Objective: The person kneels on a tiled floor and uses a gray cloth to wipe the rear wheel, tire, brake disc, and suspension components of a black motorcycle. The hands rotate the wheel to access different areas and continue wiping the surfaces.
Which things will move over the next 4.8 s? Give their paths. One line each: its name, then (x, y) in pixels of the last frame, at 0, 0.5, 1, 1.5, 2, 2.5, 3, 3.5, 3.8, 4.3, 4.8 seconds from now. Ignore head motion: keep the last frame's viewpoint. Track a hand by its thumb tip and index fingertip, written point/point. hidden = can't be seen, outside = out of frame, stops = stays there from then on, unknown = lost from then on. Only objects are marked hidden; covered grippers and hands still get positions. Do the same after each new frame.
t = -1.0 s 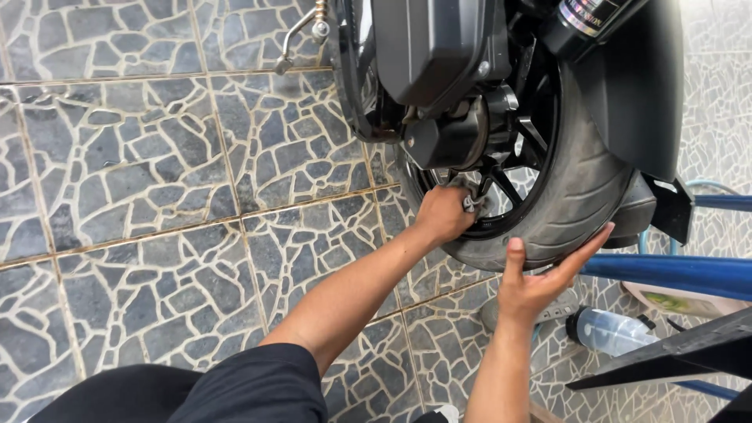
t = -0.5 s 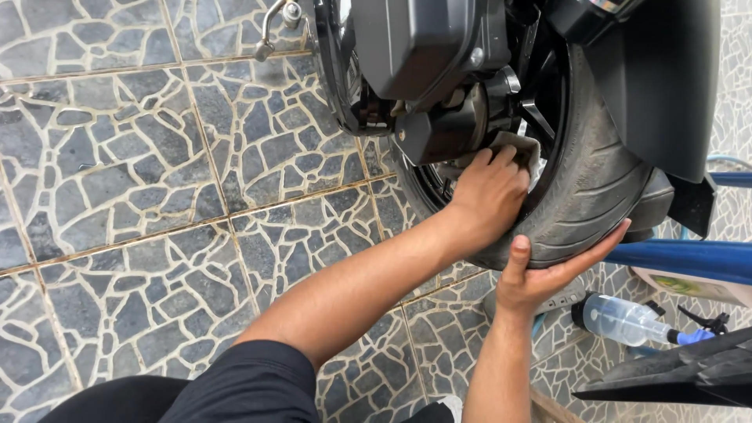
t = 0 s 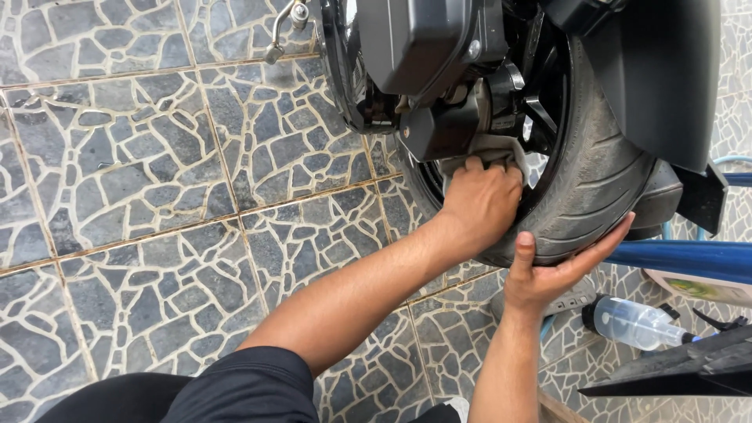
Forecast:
gray cloth: (498, 150) (481, 184) (473, 201) (452, 178) (448, 179) (481, 196) (463, 206) (458, 179) (466, 180) (450, 185) (440, 185)
left hand: (502, 192)/(493, 190) (489, 195)/(481, 174) (494, 205)/(475, 199) (446, 208)/(452, 184) (452, 211)/(458, 206) (481, 179)/(482, 181) (461, 212)/(468, 196) (445, 195)/(457, 181) (455, 201)/(465, 185) (454, 189)/(449, 167) (443, 190)/(442, 181)
right hand: (530, 238)/(622, 221) (537, 241)/(630, 227) (533, 239)/(624, 226) (534, 237)/(624, 225) (516, 223)/(621, 217) (539, 235)/(628, 221) (537, 240)/(625, 227) (540, 244)/(631, 231) (518, 227)/(621, 224) stops

